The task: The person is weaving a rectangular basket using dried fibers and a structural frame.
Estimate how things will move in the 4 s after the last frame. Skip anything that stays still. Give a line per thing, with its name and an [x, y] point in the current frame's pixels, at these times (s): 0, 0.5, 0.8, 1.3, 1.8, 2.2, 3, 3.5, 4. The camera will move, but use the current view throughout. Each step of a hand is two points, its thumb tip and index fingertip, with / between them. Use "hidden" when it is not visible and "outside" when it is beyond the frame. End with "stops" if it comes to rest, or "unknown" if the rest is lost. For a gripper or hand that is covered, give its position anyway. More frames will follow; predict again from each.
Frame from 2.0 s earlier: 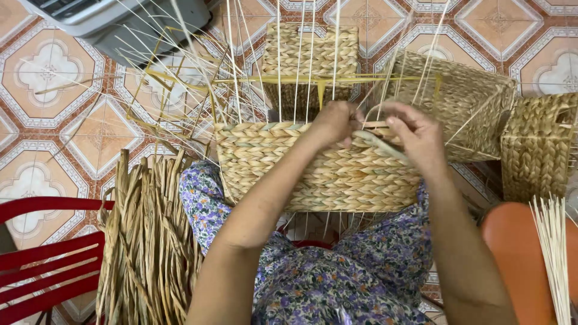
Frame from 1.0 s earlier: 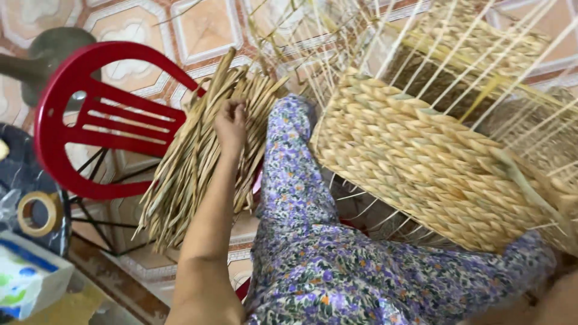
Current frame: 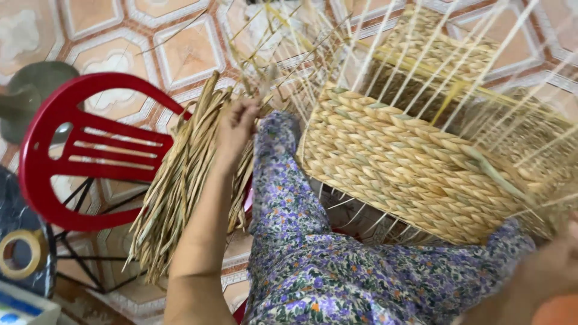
partly woven rectangular basket on yellow frame: [415, 162] [415, 162] [415, 162] [427, 171] [421, 167] [421, 167] [421, 169] [420, 170] [413, 167]
dried fiber strand: [257, 95] [484, 203] [556, 244] [548, 214] outside outside outside outside outside
left hand: [254, 109]/[258, 107] [446, 215]/[455, 211] [430, 215]/[437, 211] [451, 158]/[456, 154] [482, 151]/[481, 146] [474, 159]/[472, 160] [483, 150]/[490, 148] [480, 156]/[480, 152] [491, 149]/[490, 150]
right hand: [553, 223]/[558, 207] [496, 208]/[494, 199] outside outside [504, 168]/[506, 161] [491, 162]/[493, 160] [487, 189]/[504, 186] [513, 161]/[512, 164] [507, 155]/[511, 150]

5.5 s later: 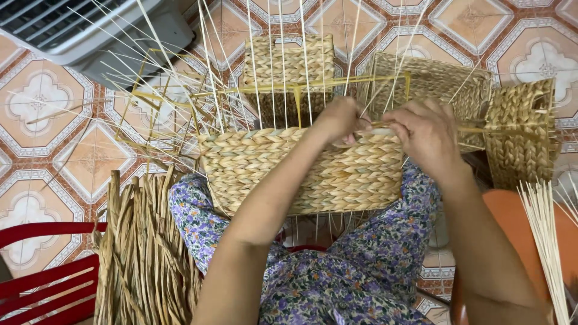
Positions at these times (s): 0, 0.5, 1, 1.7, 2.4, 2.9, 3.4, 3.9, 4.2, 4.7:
partly woven rectangular basket on yellow frame: [302, 167] [301, 166] [300, 168] [302, 164] [301, 165] [301, 164] [300, 162] [306, 162] [307, 157] [306, 152]
dried fiber strand: [461, 128] [421, 91] [420, 112] [408, 126] [392, 117] [400, 147] [397, 141] [397, 140] [397, 137] [394, 132]
left hand: [368, 125]/[365, 126] [362, 122]/[359, 121] [366, 122]/[364, 121] [346, 104]/[352, 101] [367, 123]/[370, 121] [382, 120]/[384, 120] [362, 121]/[366, 112] [399, 189]/[413, 176] [381, 204]/[393, 187] [303, 186]/[311, 174]
right hand: [385, 128]/[384, 120] [375, 114]/[371, 106] [408, 121]/[395, 119] [411, 136]/[415, 122] [384, 120]/[382, 115] [404, 120]/[411, 112] [412, 140]/[418, 138] [398, 152]/[409, 144] [399, 147]/[410, 141] [399, 144]/[410, 137]

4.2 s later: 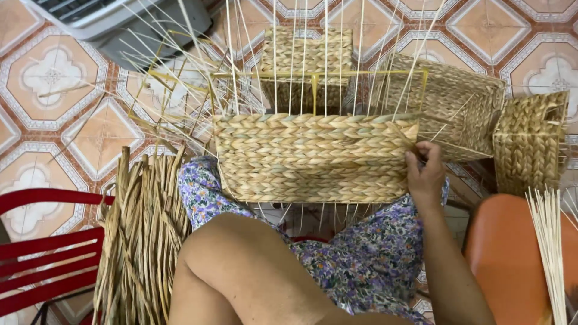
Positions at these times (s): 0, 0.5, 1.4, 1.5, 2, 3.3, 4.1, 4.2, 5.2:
partly woven rectangular basket on yellow frame: [314, 155] [314, 150] [313, 152] [312, 152] [319, 156] [302, 153] [302, 153] [304, 159] [300, 164]
dried fiber strand: [406, 142] [404, 137] [404, 137] [402, 137] [401, 144] hidden [413, 154] [413, 154] hidden
dried fiber strand: hidden hidden hidden hidden hidden [242, 158] [440, 158] [429, 138] [453, 142]
left hand: [397, 195]/[410, 180] [312, 180]/[321, 169] [333, 227]/[349, 206] [378, 245]/[400, 216] [348, 294]/[369, 252] [224, 171]/[228, 171] [347, 163]/[351, 157] [360, 141]/[363, 134] [382, 133]/[379, 128]
right hand: [407, 152]/[419, 147] [408, 149]/[419, 144] [407, 150]/[419, 144] [406, 151]/[419, 145] [406, 156]/[416, 152] [332, 170]/[331, 149] unknown

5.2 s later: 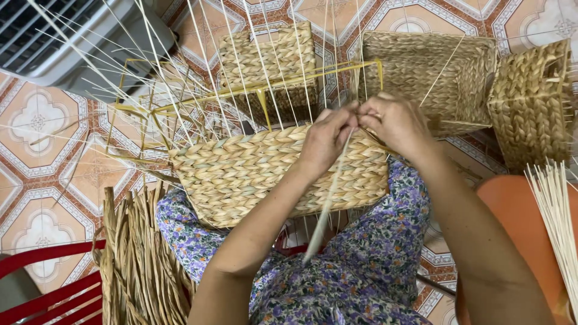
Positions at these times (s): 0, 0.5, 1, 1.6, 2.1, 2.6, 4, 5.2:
dried fiber strand: [433, 122] [442, 120] [462, 76] [407, 45] [404, 120] [397, 112] [413, 108] [402, 75]
left hand: [356, 126]/[352, 122] [353, 113]/[360, 105] [361, 109]/[353, 107] [359, 113]/[362, 110] [362, 109]/[362, 109] [376, 104]/[376, 109] [363, 112]/[357, 97] [375, 109]/[366, 107]
right hand: [360, 122]/[361, 114] [385, 144]/[394, 139] [377, 119]/[367, 122] [364, 94]/[359, 89] [400, 89]/[386, 90] [399, 125]/[396, 116] [385, 137]/[396, 110] [374, 90]/[374, 83]

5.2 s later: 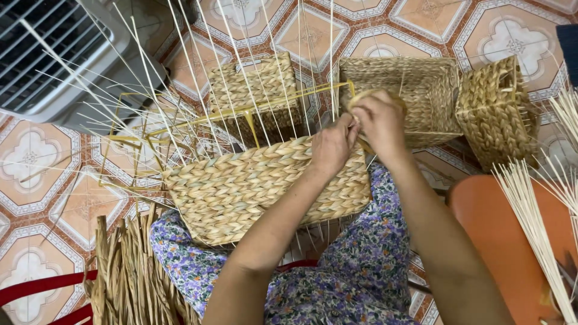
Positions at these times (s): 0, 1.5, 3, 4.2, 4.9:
dried fiber strand: [370, 95] [392, 114] [385, 112] stops
bundle of thin white reeds: [533, 230] [533, 230] [529, 236] [514, 241] [514, 241]
single thin white reed: hidden hidden hidden [226, 212] [288, 261]
left hand: [358, 125]/[349, 123] [179, 191]/[167, 181] [320, 161]/[325, 150] [199, 138]/[203, 141] [258, 153]/[262, 154]
right hand: [356, 108]/[355, 102] [434, 92]/[426, 92] [509, 209]/[513, 210] [438, 196]/[434, 182] [302, 222]/[288, 226]

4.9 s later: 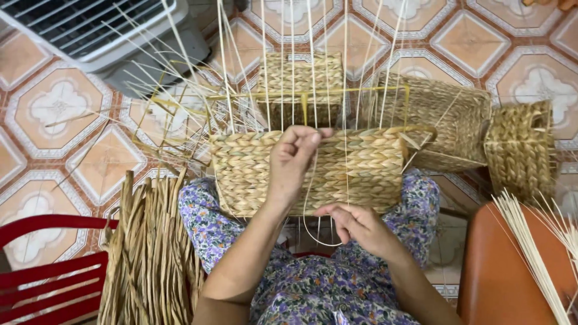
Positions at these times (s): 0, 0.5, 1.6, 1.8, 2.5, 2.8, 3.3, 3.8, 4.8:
dried fiber strand: [420, 129] [420, 129] [420, 129] [420, 129] [409, 131] [407, 128] [405, 123] [428, 107] [423, 127]
single thin white reed: [321, 242] [326, 264] [471, 157] [485, 151] [429, 134] hidden hidden hidden hidden
left hand: [315, 135]/[318, 136] [306, 132]/[308, 132] [336, 118]/[338, 108] [345, 122]/[349, 113] [389, 122]/[397, 117] [401, 127]/[421, 114] [399, 130]/[408, 115] [410, 123]/[406, 117] [398, 127]/[399, 121]
right hand: [336, 210]/[318, 213] [325, 228]/[307, 236] [550, 173]/[548, 179] outside/[577, 185] [436, 129]/[432, 126] [402, 130]/[400, 127] [409, 135]/[413, 133] [390, 158]/[407, 139] [397, 131]/[405, 117]

